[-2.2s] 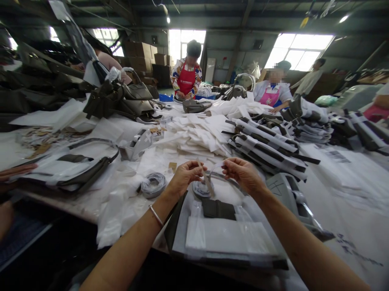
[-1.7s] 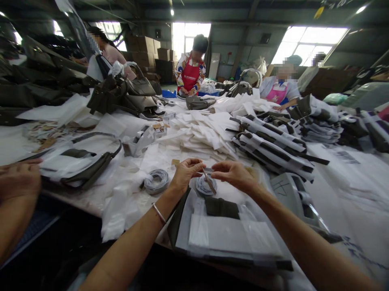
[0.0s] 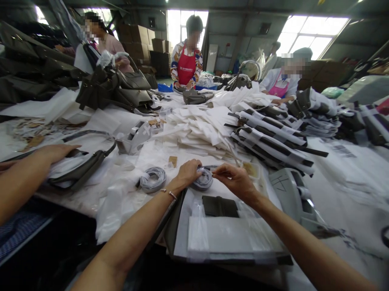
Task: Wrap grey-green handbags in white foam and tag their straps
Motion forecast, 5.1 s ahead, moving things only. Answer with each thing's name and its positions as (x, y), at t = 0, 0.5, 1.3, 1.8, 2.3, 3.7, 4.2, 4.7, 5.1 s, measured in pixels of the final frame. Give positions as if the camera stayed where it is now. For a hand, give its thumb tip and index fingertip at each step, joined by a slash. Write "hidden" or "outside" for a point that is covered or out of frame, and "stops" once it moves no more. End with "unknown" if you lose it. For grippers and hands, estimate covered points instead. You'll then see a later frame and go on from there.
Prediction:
coiled foam-wrapped strap: (203, 179) (202, 179) (203, 175) (204, 175) (203, 174) (212, 182) (215, 186) (215, 183) (215, 181)
left hand: (201, 172)/(201, 167) (201, 169)/(201, 165) (199, 168)/(201, 164) (201, 167)/(203, 160) (204, 156)/(200, 167) (211, 177)/(209, 174) (213, 185)/(209, 175) (213, 186)/(210, 176) (208, 184)/(209, 178)
right hand: (214, 174)/(214, 174) (208, 175)/(208, 178) (213, 167)/(210, 171) (208, 166)/(204, 167) (208, 167)/(200, 162) (211, 182)/(213, 174) (210, 181)/(213, 184) (212, 177)/(208, 177) (211, 194)/(205, 178)

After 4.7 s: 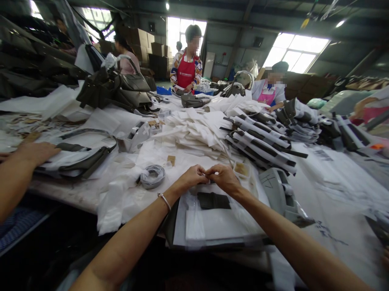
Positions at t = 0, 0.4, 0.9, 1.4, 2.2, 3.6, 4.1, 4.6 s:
left hand: (209, 183)/(206, 174) (204, 180)/(206, 175) (207, 173)/(204, 169) (206, 171)/(203, 166) (207, 171)/(203, 166) (205, 166)/(204, 170) (194, 167)/(196, 161) (189, 180)/(190, 179)
right hand: (208, 174)/(204, 174) (207, 190)/(202, 175) (218, 176)/(215, 164) (308, 208)/(300, 212) (302, 218)/(300, 215) (207, 171)/(204, 167) (209, 166)/(208, 168) (210, 169)/(207, 168)

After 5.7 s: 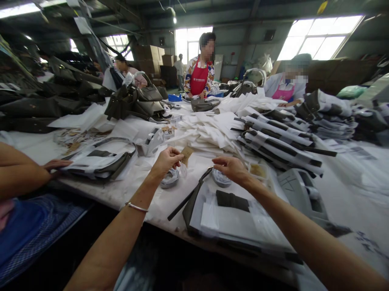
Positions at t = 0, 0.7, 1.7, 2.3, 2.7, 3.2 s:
brown hang tag with string: (187, 154) (197, 162) (201, 188) (214, 201) (221, 196) (231, 199)
left hand: (185, 156)/(179, 155) (196, 162)/(194, 161) (196, 185)/(193, 187) (214, 179)/(219, 188) (211, 173)/(213, 182) (236, 214)/(245, 222)
right hand: (215, 166)/(211, 162) (204, 177)/(207, 180) (209, 182)/(211, 186) (216, 183)/(222, 184) (223, 196)/(223, 199) (231, 186)/(233, 193)

